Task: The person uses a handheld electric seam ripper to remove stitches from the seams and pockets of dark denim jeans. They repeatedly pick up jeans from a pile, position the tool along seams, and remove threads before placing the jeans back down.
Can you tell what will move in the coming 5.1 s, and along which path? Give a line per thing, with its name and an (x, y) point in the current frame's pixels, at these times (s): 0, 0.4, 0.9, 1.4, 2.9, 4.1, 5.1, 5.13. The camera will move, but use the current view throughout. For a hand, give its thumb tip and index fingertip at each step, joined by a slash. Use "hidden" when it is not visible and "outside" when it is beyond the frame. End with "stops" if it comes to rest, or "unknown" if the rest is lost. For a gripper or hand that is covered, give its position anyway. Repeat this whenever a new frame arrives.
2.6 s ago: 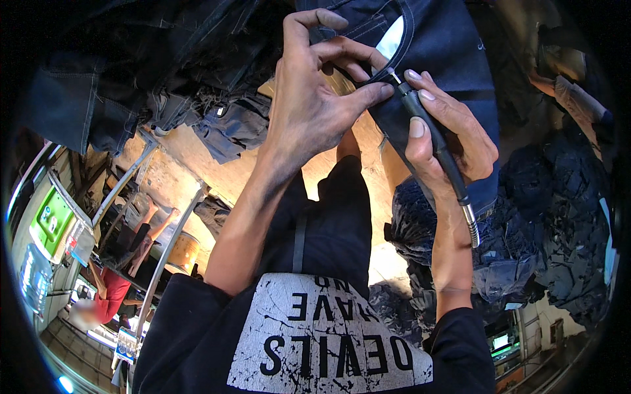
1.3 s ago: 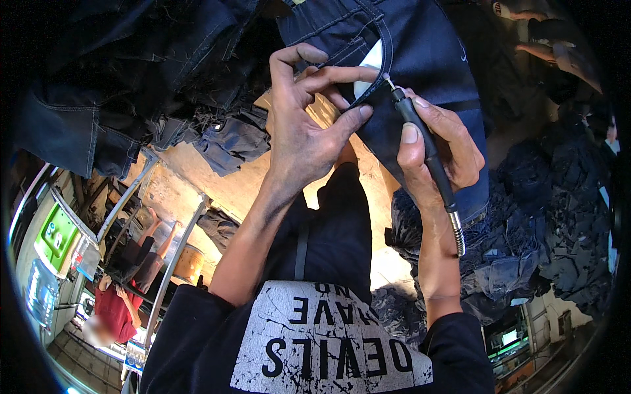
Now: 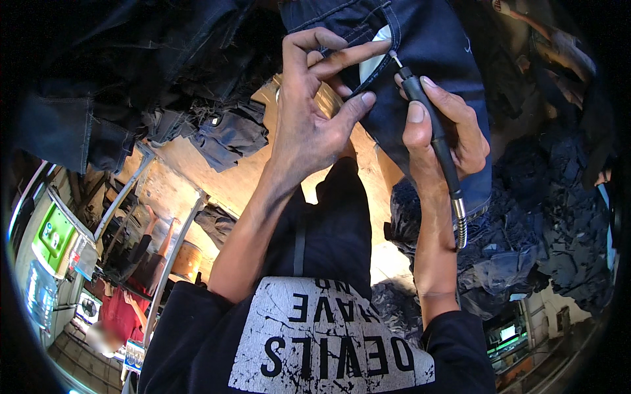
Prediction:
black handheld electric seam ripper: (436, 136) (472, 215) (472, 192) (487, 196) (447, 229) (450, 227) (456, 231) (456, 231)
dark denim jean shorts: (419, 84) (423, 85) (410, 67) (415, 93) (411, 128) stops
left hand: (382, 107)/(362, 47) (374, 84)/(334, 22) (431, 146)/(354, 89) (437, 184)/(404, 121) (419, 186)/(400, 143) (413, 184)/(396, 142) (412, 187)/(388, 145) (412, 188)/(388, 144)
right hand: (416, 103)/(426, 82) (472, 172)/(471, 141) (444, 158)/(470, 150) (469, 169)/(482, 157) (437, 209)/(443, 199) (439, 209)/(446, 197) (447, 211)/(455, 199) (447, 211)/(455, 199)

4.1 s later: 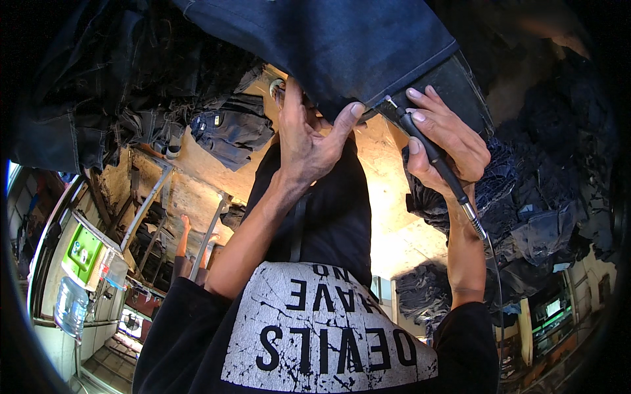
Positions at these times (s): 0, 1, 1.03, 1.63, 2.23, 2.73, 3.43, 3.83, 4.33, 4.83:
black handheld electric seam ripper: (435, 156) (445, 160) (445, 160) (446, 149) (442, 156) (442, 155) (447, 151) (449, 148) (454, 143) (458, 138)
left hand: (362, 106)/(324, 64) (362, 110)/(321, 72) (363, 111)/(321, 72) (352, 103)/(324, 73) (340, 88)/(329, 107) (338, 87)/(328, 106) (333, 93)/(327, 105) (335, 90)/(333, 95) (350, 85)/(347, 83) (358, 86)/(350, 86)
right hand: (414, 133)/(413, 112) (426, 134)/(427, 112) (426, 134)/(427, 112) (430, 126)/(433, 101) (421, 136)/(421, 113) (420, 133)/(421, 111) (427, 129)/(429, 105) (435, 127)/(435, 105) (441, 124)/(442, 100) (443, 122)/(449, 96)

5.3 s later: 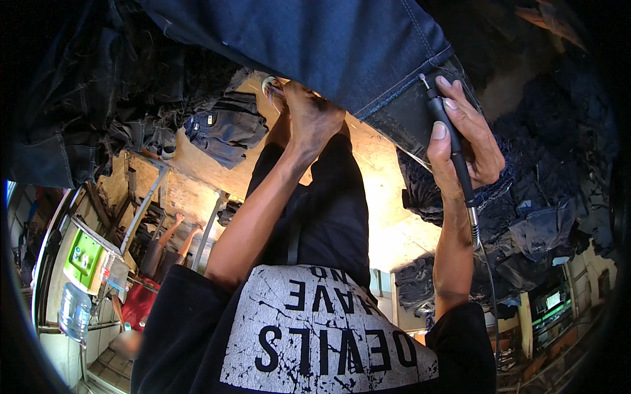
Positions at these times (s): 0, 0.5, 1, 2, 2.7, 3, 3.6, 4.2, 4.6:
black handheld electric seam ripper: (452, 143) (456, 139) (449, 73) (488, 227) (371, 234) (341, 248) (322, 275) (471, 229) (474, 215)
dark denim jean shorts: (315, 41) (315, 43) outside (419, 111) (232, 132) (206, 166) (204, 131) stops
left hand: (353, 88)/(338, 78) (361, 86)/(333, 63) (148, 27)/(103, 1) (407, 33)/outside (254, 190)/(256, 181) (219, 199)/(218, 193) (229, 178)/(226, 166) (235, 181)/(234, 158) (453, 211)/(473, 194)
right hand: (441, 122)/(446, 98) (444, 117)/(453, 96) (404, 23)/(439, 2) (503, 206)/(508, 204) (353, 213)/(362, 207) (318, 223)/(326, 216) (302, 247)/(308, 240) (479, 207)/(487, 221) (470, 201)/(485, 206)

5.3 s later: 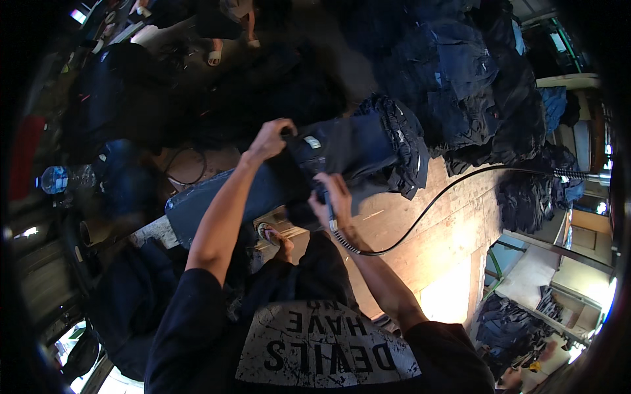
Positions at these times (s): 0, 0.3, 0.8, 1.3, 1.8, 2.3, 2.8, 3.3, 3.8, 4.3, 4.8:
black handheld electric seam ripper: (327, 204) (237, 235) (263, 177) (256, 172) (245, 203) (245, 205) (245, 204) (245, 202) (245, 200) (245, 196) (244, 195)
dark denim jean shorts with white label: (340, 158) (246, 184) (228, 198) (233, 199) (227, 196) stops
left hand: (280, 141)/(292, 132) (176, 205)/(177, 183) (241, 210)/(223, 201) (234, 210)/(208, 197) (226, 210)/(203, 205) (223, 212)/(200, 205) stops
right hand: (315, 191)/(318, 174) (220, 244)/(215, 228) (245, 194)/(241, 177) (241, 176)/(237, 165) (239, 208)/(227, 203) (239, 209)/(226, 204) (240, 206)/(227, 202) (239, 206)/(227, 200) (240, 205)/(227, 198) (241, 201)/(228, 193) (239, 201)/(227, 192)

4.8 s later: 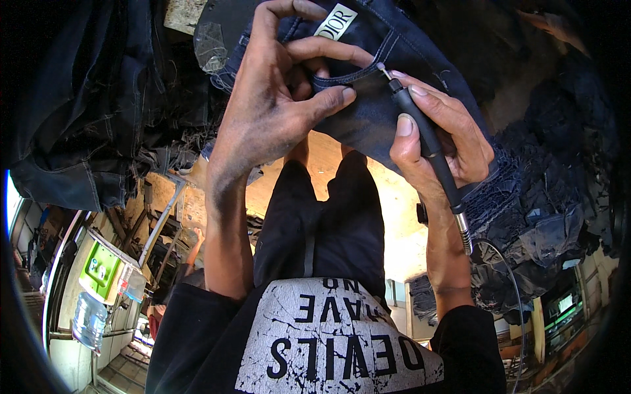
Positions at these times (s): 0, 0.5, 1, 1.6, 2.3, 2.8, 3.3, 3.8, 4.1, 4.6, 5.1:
black handheld electric seam ripper: (429, 138) (435, 132) (442, 128) (444, 125) (449, 197) (464, 83) (477, 95) (420, 190) (411, 190) (417, 189) (423, 184)
dark denim jean shorts with white label: (394, 87) (393, 87) (391, 89) (388, 91) (346, 54) (309, 40) (298, 55) (324, 76) (326, 81) (325, 86) (330, 84)
left hand: (355, 91)/(319, 14) (361, 88)/(321, 16) (358, 87)/(328, 11) (358, 88)/(331, 15) outside unknown
right hand: (401, 117)/(413, 85) (410, 107)/(425, 78) (415, 97)/(430, 71) (416, 96)/(430, 71) (424, 139)/(441, 119) (421, 52)/(437, 30) (430, 56)/(449, 36) (403, 169)/(401, 150) (394, 170)/(392, 150) (402, 167)/(401, 147) (407, 162)/(408, 143)

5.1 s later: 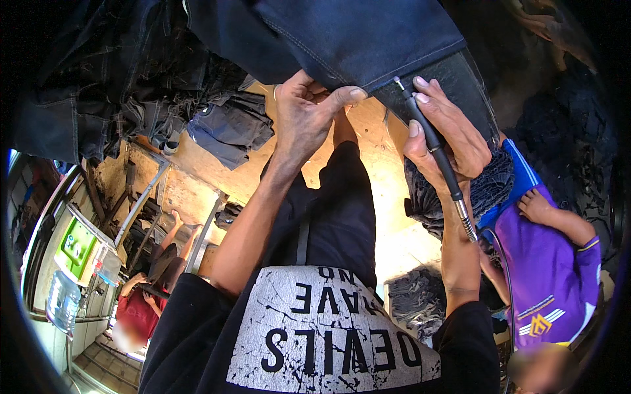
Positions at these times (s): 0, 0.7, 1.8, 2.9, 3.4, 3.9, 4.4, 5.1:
black handheld electric seam ripper: (432, 139) (425, 143) (441, 155) (450, 139) (456, 136) (460, 132) (465, 127) (479, 92)
dark denim jean shorts with white label: (340, 37) (346, 35) (350, 43) (347, 38) (344, 37) (343, 35) (345, 36) outside
left hand: (361, 93)/(351, 76) (359, 88)/(346, 75) (357, 86)/(352, 81) (345, 86)/(344, 86) (330, 90)/(326, 90) (329, 91)/(331, 91) (340, 88)/(344, 78) (207, 14)/outside
right hand: (414, 118)/(419, 93) (408, 125)/(409, 100) (423, 134)/(424, 110) (435, 122)/(440, 95) (442, 117)/(449, 91) (447, 115)/(455, 89) (453, 111)/(462, 88) (451, 48)/(483, 41)

